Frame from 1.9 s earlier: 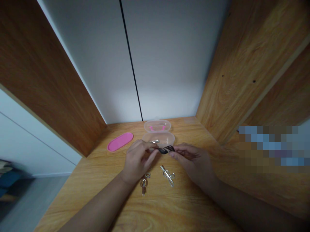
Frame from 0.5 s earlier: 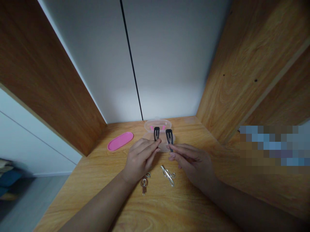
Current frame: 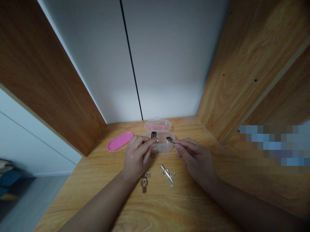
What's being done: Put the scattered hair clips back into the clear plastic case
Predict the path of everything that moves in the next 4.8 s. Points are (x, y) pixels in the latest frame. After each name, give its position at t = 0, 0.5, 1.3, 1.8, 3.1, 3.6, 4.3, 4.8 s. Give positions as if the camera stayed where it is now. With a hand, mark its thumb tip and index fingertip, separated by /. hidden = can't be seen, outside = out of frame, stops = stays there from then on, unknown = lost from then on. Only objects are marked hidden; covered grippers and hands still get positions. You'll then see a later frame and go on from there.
black snap hair clip: (170, 140) (169, 137) (168, 132) (161, 142) stops
gold looped hair clip: (144, 184) (144, 184) (144, 184) (144, 184) (144, 184) (148, 187) (156, 165) (159, 159)
left hand: (152, 144)/(158, 139) (151, 143)/(155, 137) (149, 141)/(154, 137) (150, 142)/(154, 137) (143, 145)/(153, 144) (143, 144)/(153, 146) (149, 149)/(156, 149) (162, 160)/(160, 159)
right hand: (176, 144)/(171, 144) (176, 144)/(173, 143) (176, 143)/(171, 137) (175, 145)/(170, 136) (163, 179)/(157, 171) (164, 227)/(144, 205) (172, 166)/(165, 167) (169, 159)/(163, 158)

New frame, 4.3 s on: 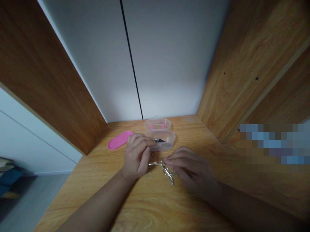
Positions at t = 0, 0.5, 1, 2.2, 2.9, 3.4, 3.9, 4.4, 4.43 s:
gold looped hair clip: (156, 164) (159, 157) (150, 154) (149, 151) (157, 148) (159, 146) (159, 142) (159, 148) (159, 148)
gold bow hair clip: (168, 174) (168, 174) (168, 172) (167, 159) (172, 148) (171, 144) (172, 142) (172, 146) (172, 146)
left hand: (149, 147)/(156, 147) (162, 159)/(160, 158) (160, 153)/(155, 156) (153, 155)/(156, 143) (154, 148)/(160, 141) (157, 149)/(160, 139) (160, 152)/(157, 141) (159, 150)/(158, 143) (159, 151)/(159, 143)
right hand: (172, 164)/(165, 165) (170, 158)/(164, 157) (162, 171)/(164, 167) (167, 159)/(163, 159) (171, 153)/(169, 144) (171, 151)/(170, 144) (171, 151)/(173, 139) (172, 151)/(171, 142) (172, 151)/(170, 143)

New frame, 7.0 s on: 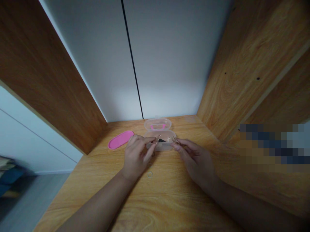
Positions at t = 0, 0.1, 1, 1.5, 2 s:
gold bow hair clip: (173, 140) (175, 140) (177, 137) (164, 140) (164, 140)
right hand: (175, 145)/(170, 142) (178, 143)/(173, 142) (179, 139)/(178, 137) (174, 144)/(170, 135) (178, 144)/(172, 138)

